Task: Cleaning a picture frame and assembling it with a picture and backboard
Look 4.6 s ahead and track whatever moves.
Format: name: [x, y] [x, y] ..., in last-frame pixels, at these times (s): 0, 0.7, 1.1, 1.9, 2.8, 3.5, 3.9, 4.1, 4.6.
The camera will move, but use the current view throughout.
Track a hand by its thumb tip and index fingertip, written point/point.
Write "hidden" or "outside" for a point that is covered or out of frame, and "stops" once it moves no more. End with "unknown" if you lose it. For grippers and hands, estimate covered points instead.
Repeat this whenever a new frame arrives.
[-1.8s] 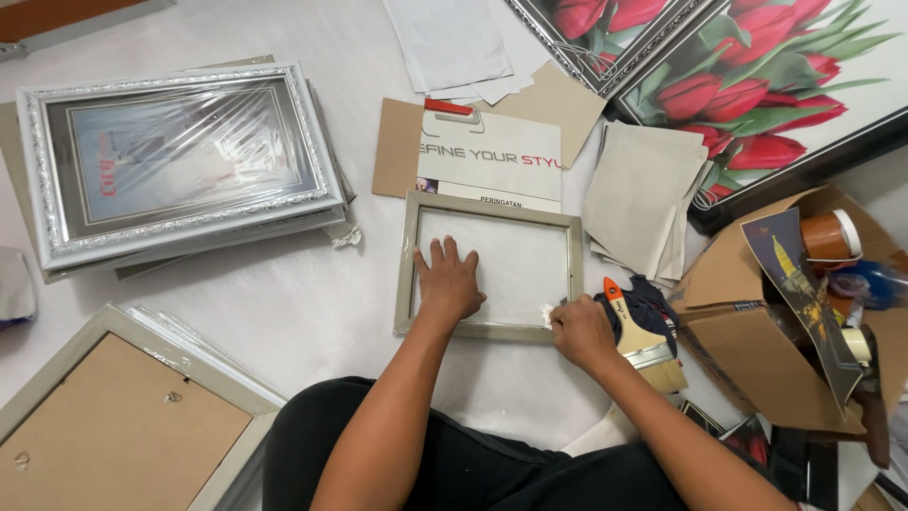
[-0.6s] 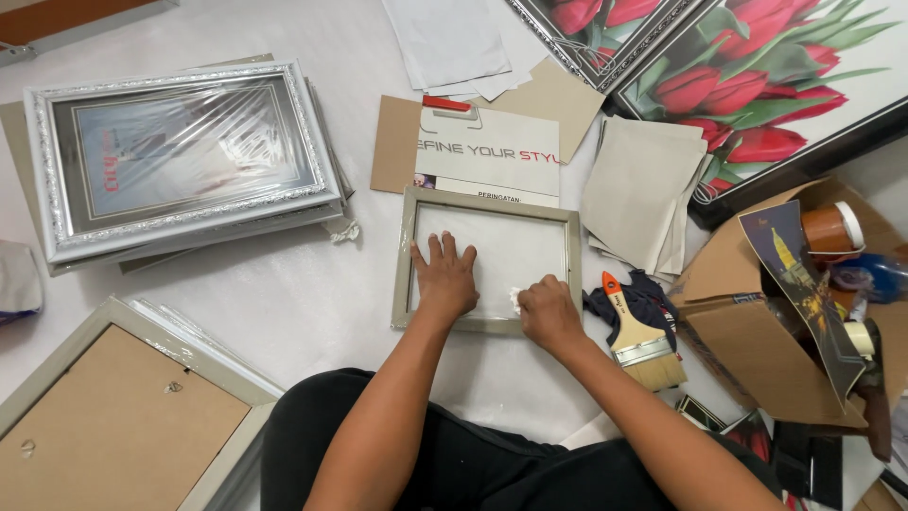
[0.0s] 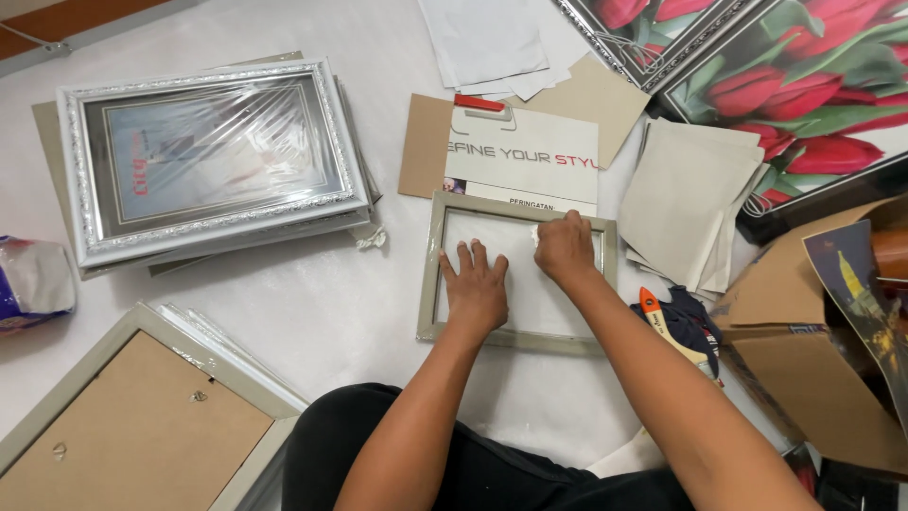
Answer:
crumpled white tissue: [538, 237] [523, 308] hidden hidden [495, 236] [486, 233] [480, 231] hidden hidden
left hand: [497, 303]/[496, 263] [497, 301]/[500, 259] [507, 305]/[500, 260] [501, 287]/[496, 255] [479, 271]/[480, 250] [475, 261]/[470, 243] [461, 262]/[445, 230] [461, 265]/[445, 230] [464, 258]/[439, 225]
right hand: [548, 238]/[544, 244] [534, 311]/[531, 314] [532, 249]/[529, 254] [508, 299]/[511, 305] [504, 236]/[505, 239] [493, 261]/[498, 262] [492, 235]/[488, 236] [485, 278]/[484, 281] [478, 263]/[477, 260]

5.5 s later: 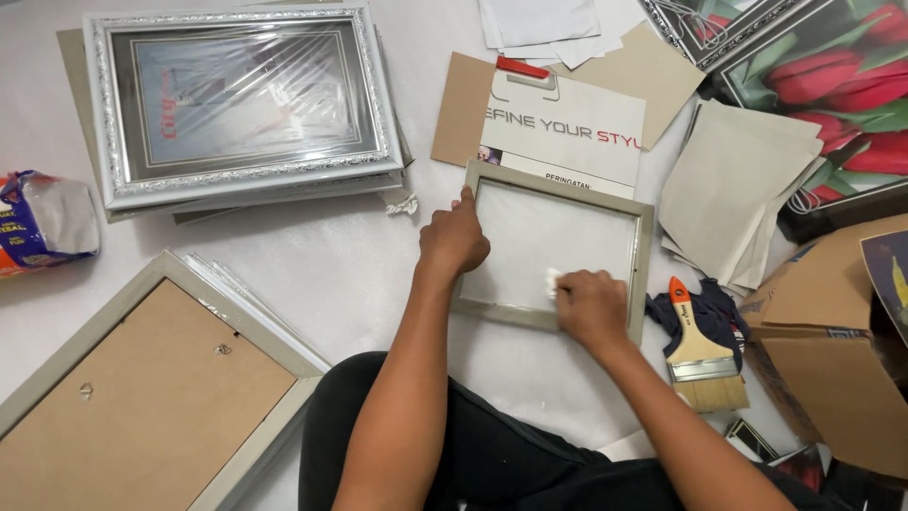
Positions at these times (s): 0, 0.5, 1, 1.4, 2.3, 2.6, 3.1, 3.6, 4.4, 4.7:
small grey-green picture frame: [550, 250] [545, 258] [545, 263] [542, 264] [537, 267] [535, 267] [538, 264] stops
crumpled white tissue: [553, 282] [675, 297] [664, 300] [645, 328] [634, 373] stops
paintbrush with orange-tipped handle: [699, 352] [699, 352] [699, 352] [699, 352] [698, 361] [711, 312] [681, 248] [635, 272] [624, 257] [530, 234]
left hand: [470, 240]/[463, 194] [472, 228]/[450, 188] [462, 232]/[445, 195] [460, 234]/[444, 197] [467, 236]/[449, 201] [469, 238]/[449, 201] [473, 241]/[447, 205] [469, 237]/[447, 204] [457, 191]/[430, 179] [475, 200]/[455, 187]
right hand: [562, 294]/[561, 289] [685, 301]/[689, 301] [680, 303]/[676, 301] [668, 323]/[661, 326] [680, 345]/[693, 362] [703, 312]/[689, 304] [654, 274]/[658, 253] [627, 282]/[630, 268] [637, 270]/[638, 260] [537, 231]/[538, 229]

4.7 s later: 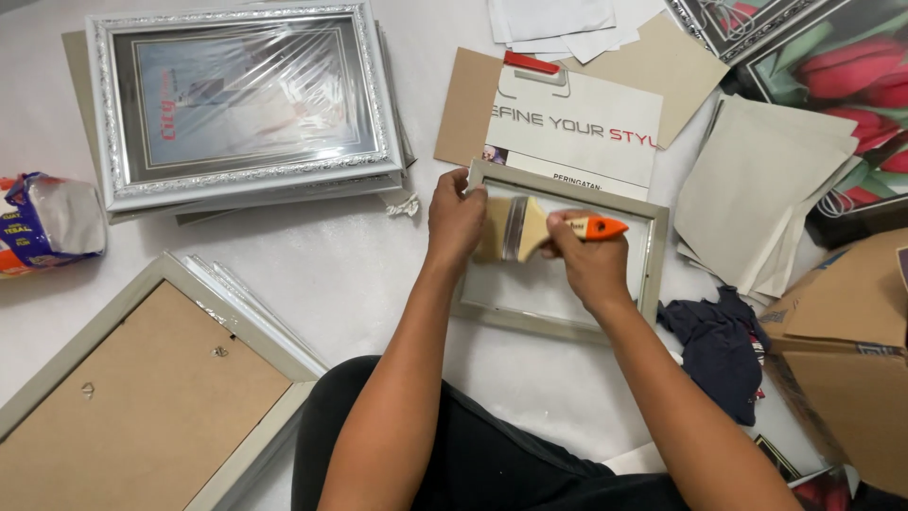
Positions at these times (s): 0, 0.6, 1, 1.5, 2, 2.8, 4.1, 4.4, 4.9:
small grey-green picture frame: [560, 253] [569, 262] [588, 297] [560, 261] [547, 249] [539, 247] [538, 265] stops
paintbrush with orange-tipped handle: [536, 229] [634, 332] [818, 390] [777, 405] [741, 384] stops
picture sheet printed 'Define Your Style': [573, 126] [573, 126] [573, 126] [573, 126] [573, 126] [573, 126] [584, 168] [575, 242] [538, 265]
left hand: [485, 190]/[466, 175] [508, 249]/[491, 224] [506, 330]/[484, 295] [473, 298]/[445, 263] [449, 275]/[412, 228] [477, 227]/[431, 193] [457, 170]/[452, 168] [475, 254]/[454, 261] [447, 262]/[430, 265]
right hand: [549, 223]/[551, 219] [620, 313]/[616, 297] [781, 307]/[769, 310] [706, 337]/[729, 314] [630, 293]/[653, 267] [591, 303]/[601, 300] [663, 241]/[628, 251] [649, 276]/[642, 257] [606, 300]/[620, 273]

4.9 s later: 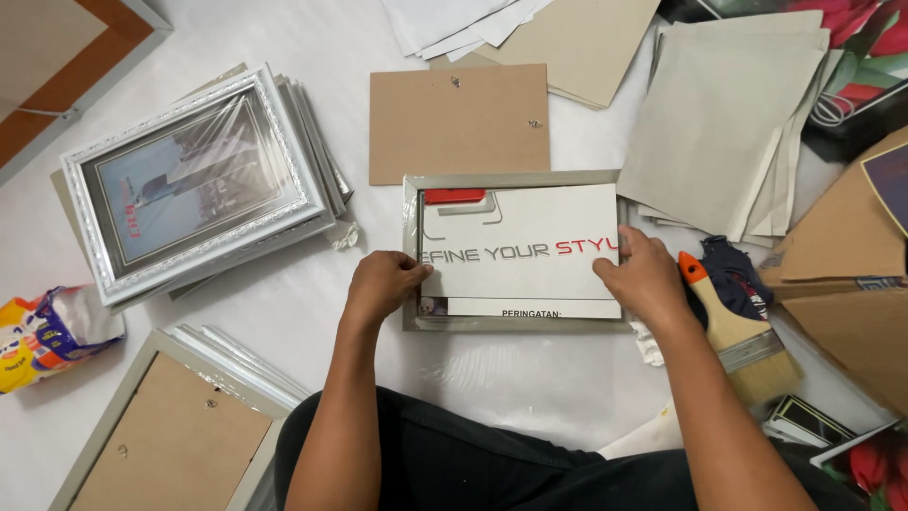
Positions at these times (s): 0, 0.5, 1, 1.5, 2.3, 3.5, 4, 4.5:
left hand: [427, 271]/[418, 277] [439, 274]/[403, 265] [440, 282]/[404, 264] [440, 283]/[404, 264] [441, 285]/[406, 267] [442, 278]/[403, 269] [547, 402]/[545, 407] [549, 391]/[545, 403]
right hand: [601, 269]/[621, 235] [606, 276]/[633, 252] [600, 285]/[632, 252] [599, 290]/[633, 253] [602, 293]/[636, 254] [634, 257]/[669, 229] [659, 226]/[676, 217] [650, 230]/[664, 218]

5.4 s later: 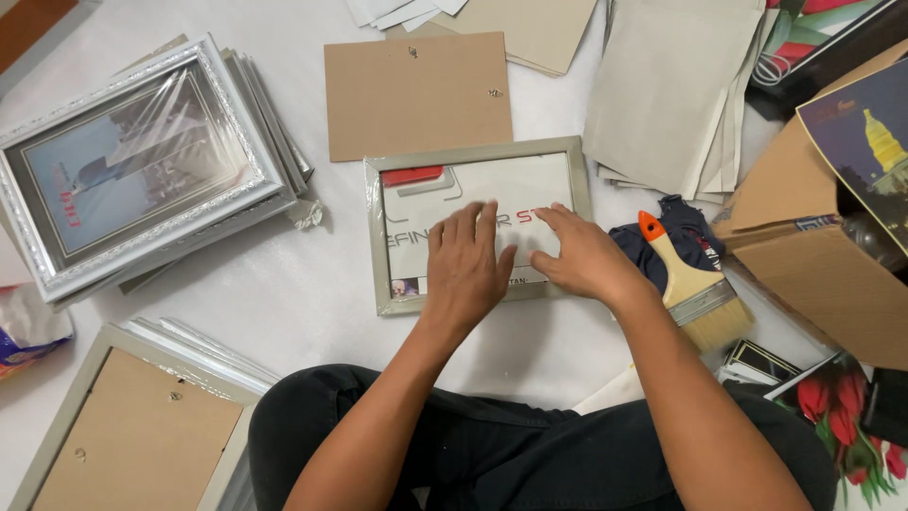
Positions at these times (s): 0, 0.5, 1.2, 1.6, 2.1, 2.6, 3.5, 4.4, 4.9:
small grey-green picture frame: [481, 224] [481, 224] [486, 217] [494, 236] [492, 201] [492, 201] [492, 201] [477, 199] [476, 189]
picture sheet printed 'Define Your Style': [480, 223] [480, 223] [486, 220] [495, 239] [492, 201] [492, 201] [492, 201] [476, 201] [475, 190]
left hand: [513, 247]/[491, 202] [499, 268]/[471, 219] [427, 281]/[374, 260] [454, 338]/[400, 298] [480, 358]/[466, 343] [541, 391]/[517, 378] [557, 391]/[531, 369] [418, 259]/[394, 230] [414, 255]/[392, 237]
right hand: [530, 255]/[540, 211] [536, 260]/[539, 226] [571, 263]/[601, 211] [575, 305]/[597, 254] [543, 372]/[553, 332] [560, 370]/[554, 344] [561, 319]/[553, 258] [546, 239]/[548, 239] [536, 237]/[548, 233]

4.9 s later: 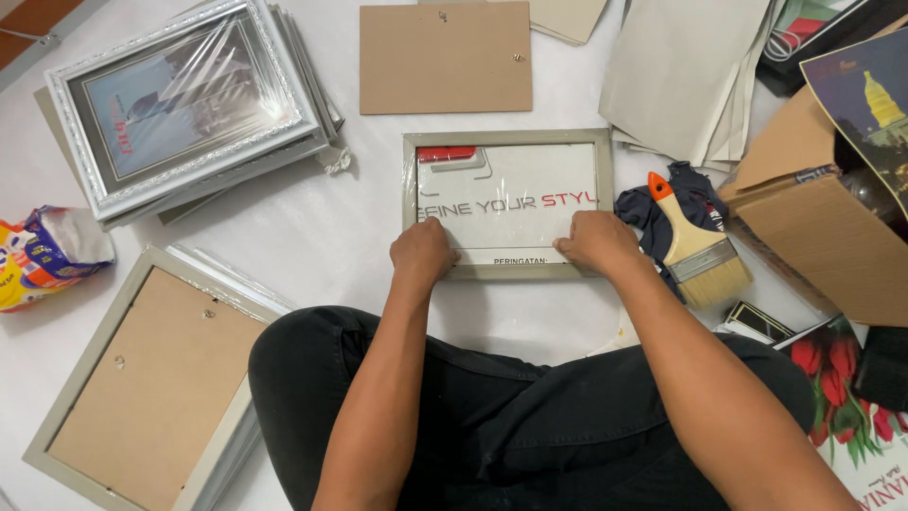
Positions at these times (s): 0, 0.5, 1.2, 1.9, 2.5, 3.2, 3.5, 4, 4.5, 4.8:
brown backboard with metal hangers: [445, 58] [445, 58] [445, 58] [445, 58] [440, 66] [411, 32] [477, 118] [505, 117] [591, 29] [589, 45]
left hand: [452, 256]/[432, 240] [533, 311]/[534, 261] [542, 308]/[551, 256] [537, 258]/[516, 220] [445, 95]/[378, 88] [333, 40]/[344, 72] [361, 189]/[376, 199] [370, 190]/[406, 200] [547, 289]/[536, 282] [549, 385]/[562, 372]
right hand: [566, 245]/[576, 243] [563, 242]/[553, 222] [559, 241]/[545, 221] [557, 233]/[551, 208] [547, 231]/[542, 212] [575, 202]/[564, 185] [663, 140]/[617, 148] [658, 181]/[644, 158] [734, 123]/[734, 109] [751, 141]/[734, 116]

